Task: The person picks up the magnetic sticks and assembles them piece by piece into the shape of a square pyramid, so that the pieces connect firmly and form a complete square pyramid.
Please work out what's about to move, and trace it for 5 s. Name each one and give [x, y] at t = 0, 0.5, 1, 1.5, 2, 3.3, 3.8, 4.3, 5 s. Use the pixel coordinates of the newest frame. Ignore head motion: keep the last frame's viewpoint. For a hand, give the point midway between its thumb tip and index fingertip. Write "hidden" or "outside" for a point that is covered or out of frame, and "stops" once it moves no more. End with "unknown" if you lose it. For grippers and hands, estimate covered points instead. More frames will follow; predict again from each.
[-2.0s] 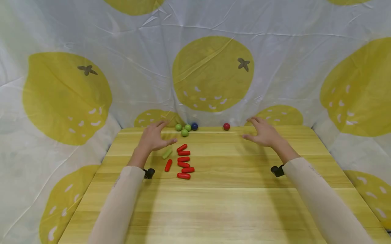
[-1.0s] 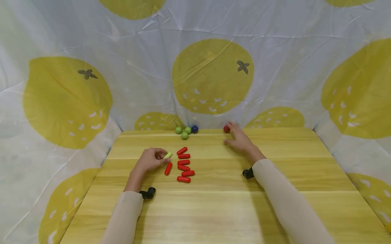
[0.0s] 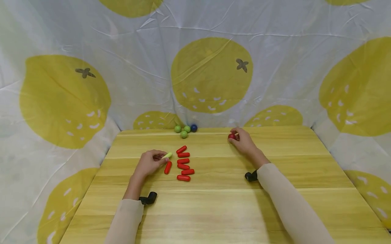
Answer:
light green magnetic stick: [167, 156] [179, 154] [198, 155] [210, 157] [213, 158] [218, 158] stops
red magnetic ball: [232, 137] [233, 146] [226, 153] [220, 155] [222, 158] [229, 159] stops
green magnetic ball: [178, 129] [178, 129] [178, 129] [178, 129] [178, 129] [178, 129] [178, 130] [173, 134] [176, 143]
left hand: [164, 157] [176, 156] [194, 158] [205, 159] [209, 160] [174, 132] [175, 131] [172, 134] [174, 144]
right hand: [226, 136] [229, 146] [222, 153] [216, 156] [213, 159] [217, 159] stops

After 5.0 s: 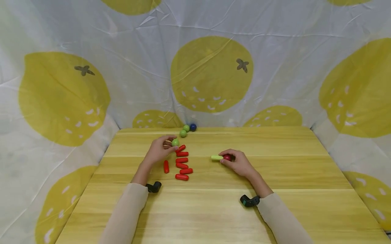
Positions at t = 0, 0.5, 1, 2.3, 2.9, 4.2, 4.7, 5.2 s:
light green magnetic stick: [217, 157] [216, 158] [215, 160] [222, 164] [225, 169] [223, 167] stops
red magnetic ball: [227, 158] [226, 158] [225, 160] [233, 176] [228, 179] [225, 178] [225, 178] [221, 179]
green magnetic ball: [175, 142] [195, 156] [204, 160] [217, 160] [223, 158] stops
red magnetic stick: [166, 167] [166, 167] [166, 167] [166, 167] [166, 167] [199, 155] [210, 157] [211, 158]
left hand: [173, 143] [192, 158] [202, 162] [190, 156] [164, 163] [197, 157] [206, 158] [208, 159]

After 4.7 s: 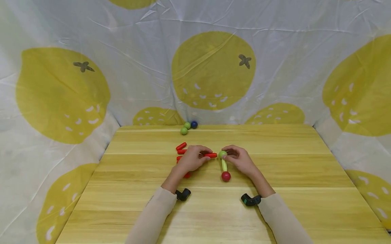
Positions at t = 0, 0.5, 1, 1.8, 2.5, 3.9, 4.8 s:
light green magnetic stick: [224, 165] [222, 166] [223, 169] [225, 169] [224, 170] [225, 170] [228, 176]
red magnetic ball: [226, 176] [223, 177] [223, 179] [226, 179] [224, 180] [226, 179] [226, 185]
green magnetic ball: [222, 155] [222, 156] [224, 158] [224, 158] [224, 159] [223, 159] [228, 163]
green magnetic ball: [184, 131] [184, 131] [184, 131] [184, 131] [184, 131] [202, 156] [209, 158]
red magnetic stick: [211, 155] [212, 157] [214, 158] [214, 157] [214, 157] [213, 158] [219, 162]
left hand: [208, 156] [209, 157] [210, 159] [196, 146] [182, 131] [200, 159] [203, 160]
right hand: [219, 154] [218, 155] [213, 158] stops

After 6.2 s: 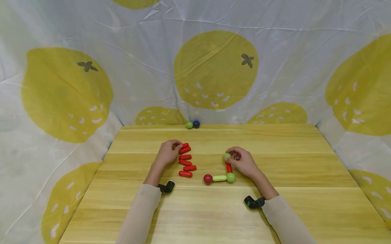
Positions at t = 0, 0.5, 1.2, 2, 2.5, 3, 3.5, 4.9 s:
green magnetic ball: [189, 125] [189, 125] [189, 125] [189, 125] [189, 125] [189, 125] [189, 126] [194, 152]
red magnetic stick: [184, 146] [195, 148] [213, 156] stops
left hand: [178, 146] [190, 148] [208, 158] [209, 158] [208, 154] [190, 130] [186, 127] [192, 154]

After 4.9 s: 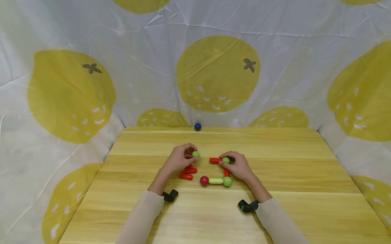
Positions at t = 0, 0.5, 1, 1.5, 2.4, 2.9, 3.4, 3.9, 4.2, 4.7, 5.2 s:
green magnetic ball: [195, 155] [205, 160] stops
red magnetic stick: hidden hidden hidden hidden [186, 152] [198, 166] [206, 170] stops
left hand: [194, 156] [203, 161] [204, 163] [189, 150] [184, 148] [195, 164] [201, 167] [203, 166] [203, 163] [197, 160] [183, 158]
right hand: [216, 161] [215, 161] [214, 162] [214, 161] [214, 161] [214, 161] [214, 161] [214, 161] [215, 160] [218, 158] [221, 171]

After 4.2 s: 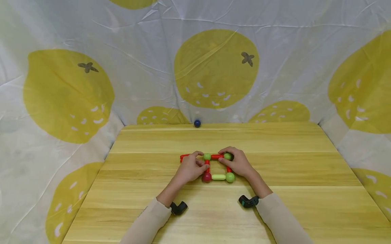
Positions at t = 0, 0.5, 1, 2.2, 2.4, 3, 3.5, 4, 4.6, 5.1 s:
light green magnetic stick: [219, 177] [217, 176] [217, 177] [218, 173] [218, 171] [218, 172] [220, 171] [227, 167] [226, 161] [226, 161]
red magnetic ball: [206, 178] [205, 176] [205, 176] [206, 173] [206, 171] [206, 174] [209, 176] [221, 178] [225, 174] [225, 174]
green magnetic ball: [230, 177] [228, 177] [228, 177] [229, 173] [229, 171] [229, 171] [230, 167] [231, 160] [227, 154] [227, 154]
green magnetic ball: [227, 157] [227, 156] [227, 157] [227, 154] [227, 152] [224, 153] [221, 150] [214, 150] [208, 150] [208, 150]
green magnetic ball: [207, 157] [207, 156] [206, 156] [207, 153] [206, 151] [205, 153] [202, 156] [203, 164] [203, 168] [203, 168]
red magnetic stick: [229, 169] [228, 167] [228, 166] [228, 163] [228, 161] [227, 161] [226, 158] [222, 155] [218, 153] [218, 152]
red magnetic stick: [217, 157] [216, 156] [216, 157] [217, 154] [217, 152] [215, 153] [212, 153] [209, 157] [206, 158] [205, 158]
red magnetic stick: [207, 166] [206, 165] [205, 165] [206, 162] [207, 161] hidden hidden [212, 171] stops
red magnetic stick: [185, 157] [185, 157] [185, 157] [191, 154] [197, 160] [206, 166] [210, 168] [221, 171] [224, 168] [224, 168]
left hand: [203, 160] [196, 157] [183, 156] [188, 152] [194, 159] [203, 166] [206, 168] [199, 165] [202, 169] [196, 170]
right hand: [215, 157] [218, 154] [220, 168] [221, 165] [221, 164] [220, 164] [223, 164] [224, 161] [223, 162] [221, 165]

